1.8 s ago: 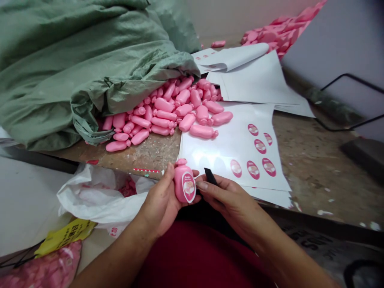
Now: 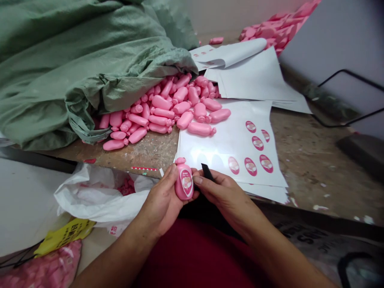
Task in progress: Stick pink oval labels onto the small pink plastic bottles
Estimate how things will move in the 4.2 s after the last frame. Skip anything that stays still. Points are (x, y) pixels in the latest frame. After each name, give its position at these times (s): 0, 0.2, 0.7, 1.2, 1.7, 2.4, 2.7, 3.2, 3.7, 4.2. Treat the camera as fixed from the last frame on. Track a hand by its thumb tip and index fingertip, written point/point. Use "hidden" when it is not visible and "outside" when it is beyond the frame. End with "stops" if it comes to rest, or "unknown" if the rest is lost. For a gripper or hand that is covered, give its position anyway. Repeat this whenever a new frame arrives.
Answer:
small pink plastic bottle: (184, 180) (183, 180) (185, 179) (187, 178) (187, 176) (186, 173) stops
flat black tool: (208, 174) (208, 174) (210, 173) (212, 170) (211, 169) (211, 168) stops
pink oval label: (187, 183) (187, 184) (189, 181) (193, 180) (192, 178) (191, 175) stops
left hand: (177, 165)/(185, 162) (186, 172)/(186, 163) (189, 172)/(188, 162) (190, 172)/(193, 164) (186, 170)/(189, 161) (181, 166)/(185, 157) (182, 166)/(186, 156) (182, 163)/(185, 153) stops
right hand: (190, 177)/(190, 178) (190, 179)/(191, 180) (190, 179)/(195, 180) (192, 176)/(199, 177) (191, 175)/(198, 176) stops

